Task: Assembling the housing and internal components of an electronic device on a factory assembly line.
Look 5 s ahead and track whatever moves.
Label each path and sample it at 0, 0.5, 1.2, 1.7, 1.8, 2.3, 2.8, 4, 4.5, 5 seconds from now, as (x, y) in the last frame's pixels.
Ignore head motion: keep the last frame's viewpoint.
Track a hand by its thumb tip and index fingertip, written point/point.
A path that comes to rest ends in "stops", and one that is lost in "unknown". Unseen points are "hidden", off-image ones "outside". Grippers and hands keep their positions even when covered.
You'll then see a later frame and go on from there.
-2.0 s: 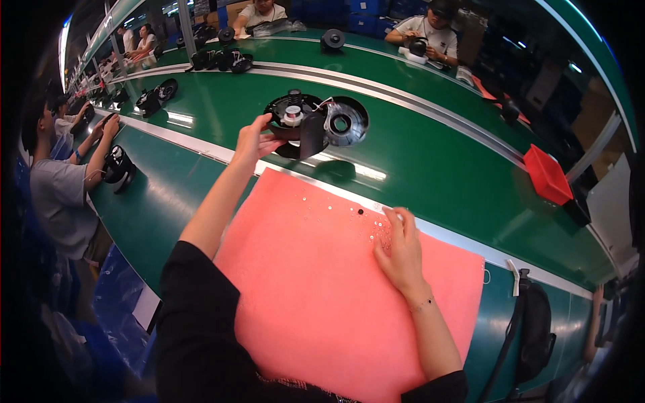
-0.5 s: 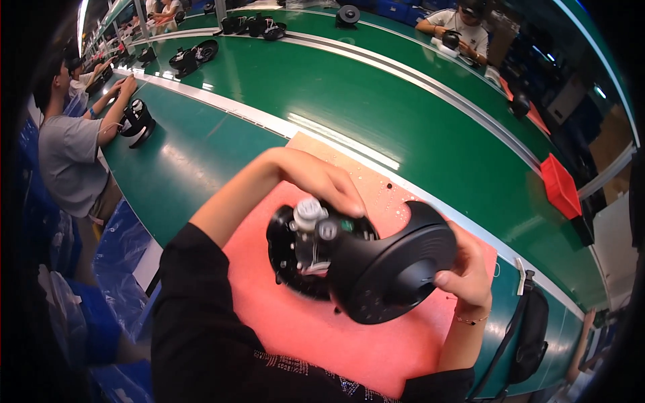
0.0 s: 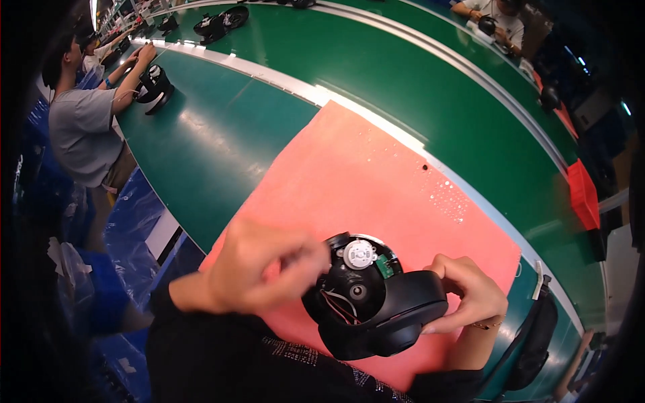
black round device with wired cover: (358, 287) (345, 289) (345, 294) (345, 293) (345, 293) (350, 297) (350, 296) (359, 275) (354, 276) (350, 291)
left hand: (320, 267)/(325, 259) (333, 366)/(336, 336) (338, 367)/(341, 343) (339, 367)/(341, 339) (341, 368)/(341, 339) (325, 344)/(310, 307) (306, 343)/(304, 304) (361, 270)/(338, 260) (342, 265)/(330, 270) (331, 349)/(318, 313)
right hand: (419, 332)/(428, 293) (402, 359)/(397, 308) (400, 373)/(397, 328) (381, 377)/(390, 335) (382, 378)/(392, 336) (392, 348)/(399, 287) (372, 362)/(391, 322) (381, 303)/(414, 205) (385, 315)/(413, 205) (406, 344)/(408, 285)

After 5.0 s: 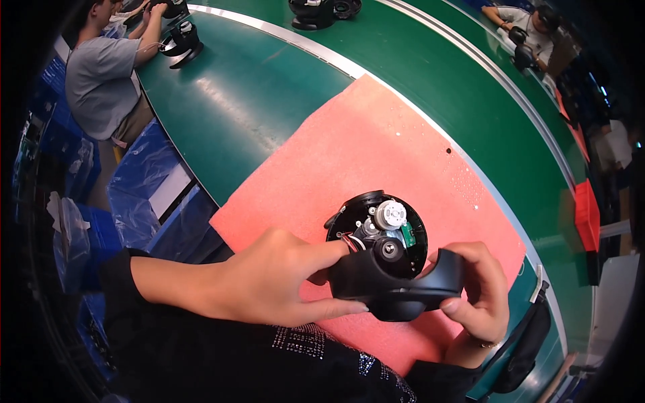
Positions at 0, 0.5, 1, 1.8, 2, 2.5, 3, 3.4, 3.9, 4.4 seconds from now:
left hand: (353, 311)/(345, 271) (334, 307)/(338, 277) (336, 305)/(344, 273) (349, 318)/(344, 259) (340, 329)/(341, 269) (296, 304)/(303, 305) (293, 303)/(293, 308) (299, 311)/(307, 312) (294, 314)/(306, 305) (293, 311)/(293, 307)
right hand: (433, 311)/(438, 252) (413, 334)/(434, 286) (399, 330)/(435, 276) (396, 317)/(430, 275) (395, 329)/(422, 286) (353, 356)/(355, 353) (345, 354)/(338, 354) (341, 350)/(334, 346) (336, 353)/(331, 349) (336, 361)/(347, 314)

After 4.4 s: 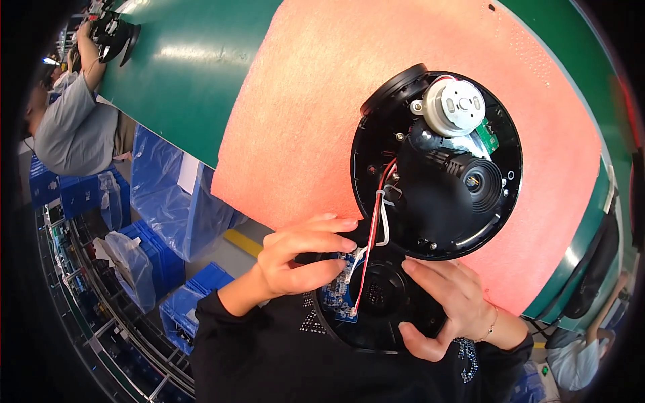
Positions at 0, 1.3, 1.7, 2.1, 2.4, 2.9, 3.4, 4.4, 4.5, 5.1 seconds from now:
black round device with wired cover: (435, 173) (436, 170) (433, 169) (428, 171) (429, 173) (427, 176) (425, 172) (274, 125) (275, 124) (274, 117)
black round device with wired cover: hidden hidden hidden hidden hidden hidden hidden (597, 81) (597, 94) (587, 206)
left hand: (342, 269)/(339, 269) (346, 300)/(346, 290) (343, 293)/(336, 301) (339, 290)/(333, 301) (339, 296)/(331, 308) (340, 266)/(326, 273) (308, 281)/(306, 243) (200, 86)/(252, 81) (201, 87)/(255, 86) (181, 210)/(202, 243)
right hand: (403, 323)/(409, 270) (403, 320)/(394, 330) (406, 327)/(396, 334) (394, 329)/(413, 269) (399, 332)/(410, 269) (403, 321)/(416, 264) (576, 204)/(602, 157) (617, 133)/(615, 97) (616, 150)/(613, 108) unknown

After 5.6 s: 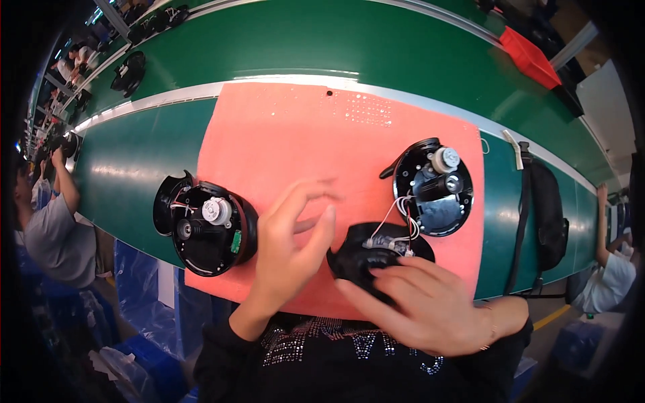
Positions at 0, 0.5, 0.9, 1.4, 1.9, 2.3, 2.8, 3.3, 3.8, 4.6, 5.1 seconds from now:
black round device with wired cover: (429, 196) (419, 238) (403, 253) (400, 255) (401, 249) (402, 248) (401, 244) (399, 241) (420, 230) (435, 41) (406, 42)
left hand: (331, 214)/(336, 193) (369, 236)/(387, 189) (349, 270)/(369, 245) (344, 274)/(358, 253) (371, 277)/(330, 251) (372, 265)/(329, 246) (368, 260)/(324, 243) (365, 254)/(324, 238) (386, 276)/(390, 193) (251, 79)/(324, 41) (322, 75)/(326, 77)
right hand: (382, 311)/(356, 285) (484, 269)/(486, 229) (467, 280)/(464, 239) (441, 291)/(445, 247) (431, 262)/(446, 249) (432, 247)/(450, 252) (415, 288)/(409, 245) (409, 286)/(388, 243) (420, 265)/(430, 207) (351, 143)/(400, 43) (410, 48)/(398, 55)

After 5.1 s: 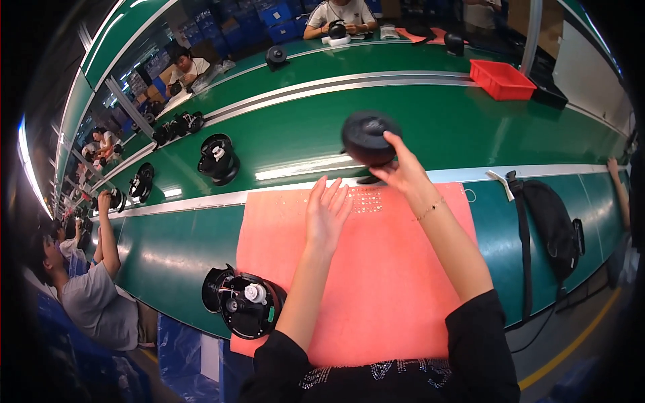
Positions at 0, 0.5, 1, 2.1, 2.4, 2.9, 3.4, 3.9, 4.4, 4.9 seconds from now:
black round device with wired cover: (370, 141) (492, 145) stops
black round device with wired cover: (217, 158) (217, 158) (233, 149) (387, 281) (397, 316) (398, 314) (402, 321) (400, 322) (391, 315) (367, 250)
left hand: (320, 179)/(326, 176) (294, 119)/(282, 132) (224, 157)/(228, 164) (425, 269)/(420, 279) (435, 283)/(423, 279) (363, 300)/(349, 297) (371, 336)/(335, 322) (370, 330)/(331, 322) (372, 323)/(369, 292) (375, 283)/(356, 230)
right hand: (385, 133)/(381, 139) (363, 198)/(378, 173) (349, 227)/(345, 206) (440, 338)/(447, 308) (439, 322)/(435, 288) (429, 321)/(427, 292) (421, 315)/(441, 306) (418, 300)/(441, 301) (403, 311)/(399, 275) (385, 262)/(403, 197)

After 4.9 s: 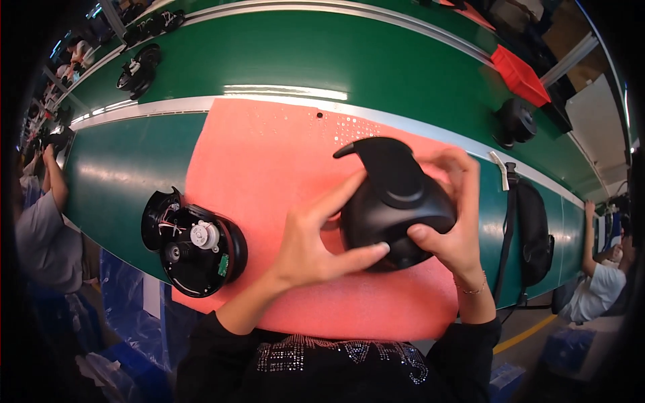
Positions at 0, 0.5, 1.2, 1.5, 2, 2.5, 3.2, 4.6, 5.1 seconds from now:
black round device with wired cover: (197, 247) (197, 247) (197, 247) (203, 249) (252, 217) (286, 199) (263, 212) (285, 201) (289, 200)
black round device with wired cover: (395, 210) (340, 135) (385, 68) (346, 95) stops
left hand: (379, 249)/(361, 173) (254, 137)/(318, 90) (247, 323)/(267, 326) (178, 273)/(197, 264) (305, 286)/(277, 241) (250, 340)/(274, 337) (218, 280)/(253, 245) (289, 311)/(286, 267) (289, 309)/(293, 294)
right hand: (405, 228)/(438, 152) (341, 201)/(396, 110) (429, 71)/(419, 78) (426, 82)/(425, 107) (239, 235)/(213, 175) (255, 283)/(237, 265) (276, 335)/(257, 333) (335, 325)/(337, 278) (334, 331)/(329, 310)

